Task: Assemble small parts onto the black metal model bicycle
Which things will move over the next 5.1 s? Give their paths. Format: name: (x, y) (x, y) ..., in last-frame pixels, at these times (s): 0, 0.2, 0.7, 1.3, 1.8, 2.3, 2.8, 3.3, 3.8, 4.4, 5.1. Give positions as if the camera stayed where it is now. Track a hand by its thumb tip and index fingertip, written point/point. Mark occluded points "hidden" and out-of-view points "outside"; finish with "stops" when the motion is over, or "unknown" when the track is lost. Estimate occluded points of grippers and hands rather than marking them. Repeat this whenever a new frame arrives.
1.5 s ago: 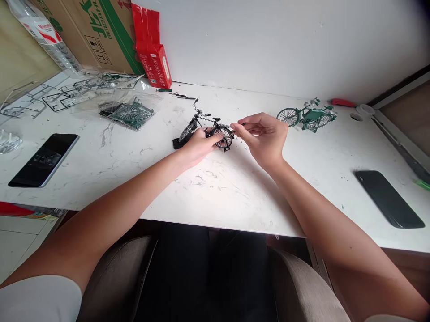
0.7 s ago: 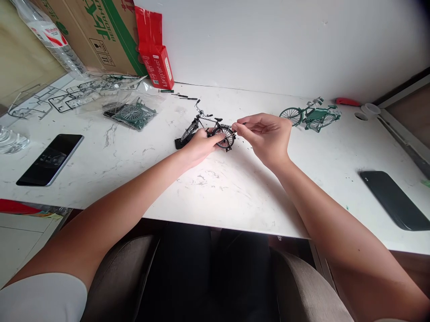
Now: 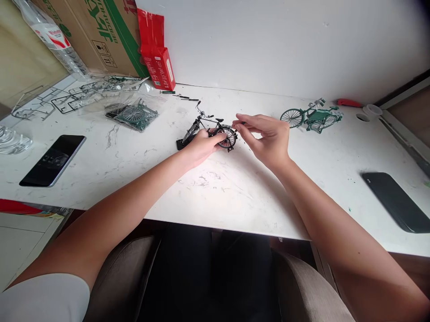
black model bicycle: (210, 131) (209, 131) (210, 131) (210, 125) (219, 121) (224, 113) (210, 100) (184, 84) (192, 88) (206, 94) (207, 99)
small black screwdriver: (243, 123) (243, 125) (245, 125) (251, 127) (252, 133) (248, 136) (246, 139) hidden hidden hidden hidden
left hand: (231, 132)/(231, 133) (230, 133)/(231, 133) (232, 133)/(232, 133) (229, 125)/(223, 121) (229, 123)/(222, 120) (220, 121)/(227, 115) (217, 108)/(213, 100) (194, 91)/(187, 89) (200, 101)/(191, 94) (213, 113)/(204, 104) (214, 115)/(207, 107)
right hand: (237, 128)/(234, 120) (236, 127)/(238, 123) (236, 125)/(240, 124) (239, 122)/(239, 124) (232, 129)/(239, 133) (235, 132)/(229, 133) (238, 134)/(229, 124) (217, 148)/(213, 141) (206, 151)/(206, 145) (216, 145)/(218, 149) (227, 139)/(217, 138)

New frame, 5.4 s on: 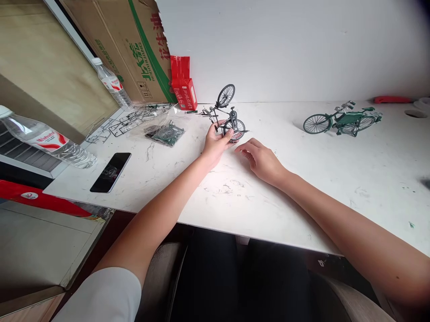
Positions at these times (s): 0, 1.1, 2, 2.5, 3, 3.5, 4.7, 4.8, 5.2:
black model bicycle: (226, 116) (229, 117) (233, 117) (235, 123) (235, 123) (234, 123) (211, 111) (204, 108) (198, 107)
left hand: (233, 128)/(225, 122) (239, 127)/(229, 119) (245, 132)/(231, 125) (246, 137)/(238, 131) (245, 138)/(238, 133) (246, 138)/(240, 134) (232, 122)/(228, 124) (225, 118)/(220, 121) (219, 115)/(215, 118)
right hand: (246, 153)/(236, 153) (252, 143)/(244, 143) (244, 147)/(246, 147) (249, 141)/(248, 146) (247, 142)/(249, 149) (247, 143)/(248, 149) (248, 144)/(248, 144) (249, 146)/(247, 146) (234, 139)/(229, 139)

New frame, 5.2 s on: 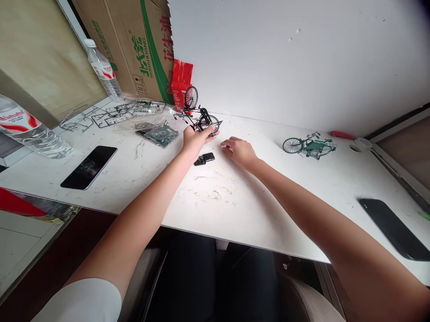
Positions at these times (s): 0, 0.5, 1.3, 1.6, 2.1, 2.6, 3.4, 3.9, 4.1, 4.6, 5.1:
black model bicycle: (198, 114) (203, 115) (230, 132) (231, 133) (230, 134) (231, 135) stops
left hand: (217, 124)/(212, 126) (220, 127)/(215, 127) (244, 154)/(234, 144) (246, 156)/(235, 147) (243, 155)/(235, 148) (240, 156)/(234, 148) (242, 158)/(233, 149) stops
right hand: (226, 148)/(221, 146) (221, 143)/(221, 147) (247, 148)/(246, 149) (244, 150)/(242, 151) (243, 150)/(241, 152) (242, 151)/(241, 153) (240, 151)/(241, 155) (240, 152)/(241, 156) stops

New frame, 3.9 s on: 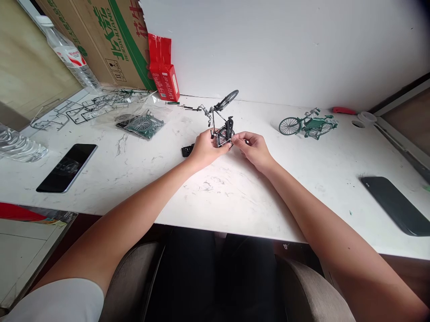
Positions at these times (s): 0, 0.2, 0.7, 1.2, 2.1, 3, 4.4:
black model bicycle: (221, 122) (221, 122) (221, 122) (220, 123) (221, 123) (221, 127) (199, 106)
left hand: (233, 145)/(224, 136) (232, 145)/(224, 136) (232, 145)/(225, 137) (233, 144)/(226, 138) (234, 145)/(227, 138) (234, 140)/(233, 139) (217, 123)/(208, 120)
right hand: (230, 138)/(233, 143) (231, 137)/(233, 143) (231, 138)/(234, 143) (231, 138)/(235, 144) (232, 139)/(234, 141) (236, 133)/(236, 140) (224, 151)/(222, 151)

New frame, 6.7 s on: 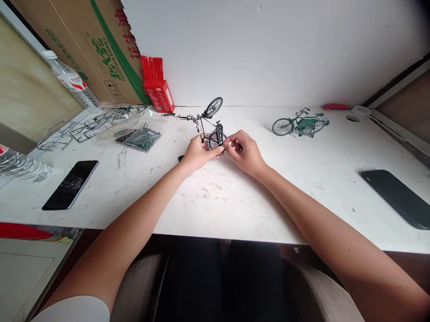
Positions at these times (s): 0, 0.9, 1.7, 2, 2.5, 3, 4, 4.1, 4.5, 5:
black model bicycle: (210, 126) (213, 127) (210, 130) (208, 130) (210, 131) (212, 133) stops
small black screwdriver: (239, 147) (240, 146) (245, 140) (247, 131) (240, 134) (238, 135) (236, 136) (235, 137) stops
left hand: (224, 148)/(214, 139) (225, 150)/(216, 141) (227, 147)/(220, 144) (226, 144)/(220, 143) (226, 146)/(221, 142) (228, 147)/(225, 143) stops
right hand: (226, 144)/(226, 146) (223, 144)/(226, 149) (243, 137)/(237, 129) (243, 131)/(241, 115) (237, 132)/(240, 129) (234, 135)/(238, 134) (232, 136)/(234, 135) (236, 134)/(232, 132) (234, 137)/(226, 133) (231, 138)/(229, 133)

